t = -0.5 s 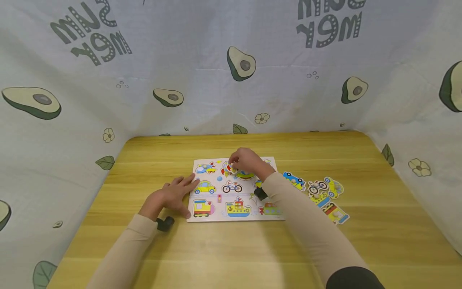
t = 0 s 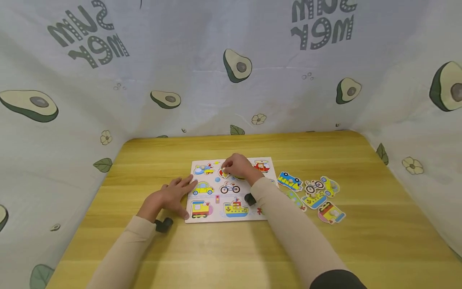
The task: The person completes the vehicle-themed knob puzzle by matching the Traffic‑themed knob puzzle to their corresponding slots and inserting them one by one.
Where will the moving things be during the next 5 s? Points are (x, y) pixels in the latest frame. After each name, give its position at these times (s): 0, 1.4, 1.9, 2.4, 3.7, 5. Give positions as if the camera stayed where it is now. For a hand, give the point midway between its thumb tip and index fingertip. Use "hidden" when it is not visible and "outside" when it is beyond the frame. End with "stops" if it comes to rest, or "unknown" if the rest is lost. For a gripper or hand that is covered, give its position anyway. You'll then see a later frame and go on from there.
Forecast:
yellow car puzzle piece: (331, 185) hidden (325, 184) (328, 183) (219, 182) (201, 188)
right hand: (231, 171) (316, 179) (339, 187) (342, 183) (229, 182) (210, 187)

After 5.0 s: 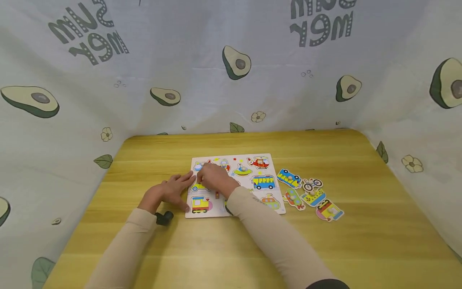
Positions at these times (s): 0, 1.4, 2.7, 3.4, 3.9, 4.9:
bicycle puzzle piece: (313, 184) (314, 185) (315, 174) (293, 157) (258, 164) (232, 185)
right hand: (209, 184) (330, 187) (321, 174) (301, 158) (265, 164) (239, 187)

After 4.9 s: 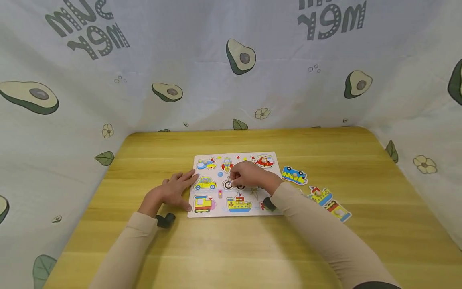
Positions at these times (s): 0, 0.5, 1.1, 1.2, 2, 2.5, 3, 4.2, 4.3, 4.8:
ship puzzle piece: (320, 196) (320, 196) (320, 196) (320, 196) (320, 196) (319, 200) (321, 202) (264, 195) (255, 198) (239, 205)
right hand: (241, 185) (240, 185) (239, 184) (239, 184) (329, 193) (326, 199) (327, 199) (272, 195) (264, 198) (247, 204)

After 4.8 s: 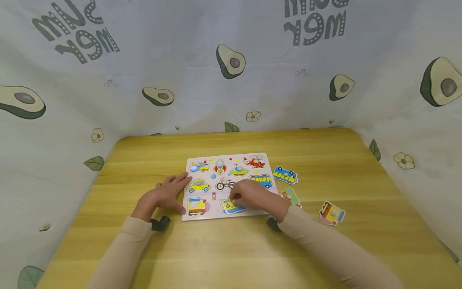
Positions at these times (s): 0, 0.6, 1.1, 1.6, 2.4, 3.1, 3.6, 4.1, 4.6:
train puzzle piece: (332, 213) (332, 213) (332, 213) (332, 213) (329, 212) (327, 211) (324, 206) (322, 198) (301, 179)
right hand: (240, 204) (239, 206) (239, 209) (302, 195) (337, 209) (337, 218) (335, 211) (333, 201) (312, 182)

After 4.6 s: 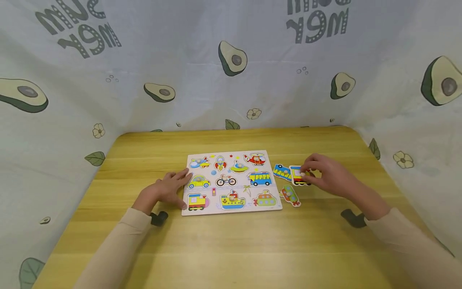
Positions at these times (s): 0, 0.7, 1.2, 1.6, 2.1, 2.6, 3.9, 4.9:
train puzzle piece: (301, 175) (259, 175) (235, 188) (218, 198) (201, 203) stops
right hand: (312, 179) (269, 177) (243, 190) (225, 198) (211, 203) (205, 206) (205, 204) (299, 173)

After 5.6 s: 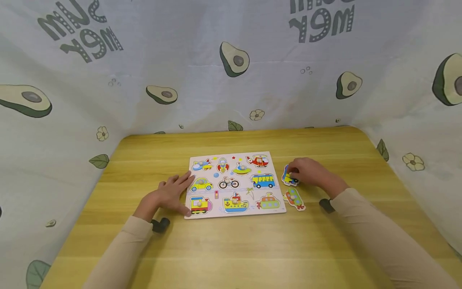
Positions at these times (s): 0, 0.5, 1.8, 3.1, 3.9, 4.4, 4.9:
blue bus puzzle piece: (289, 176) (290, 175) (264, 180) stops
right hand: (298, 176) (299, 175) (274, 181) (270, 181) (302, 195) (300, 201) (301, 199)

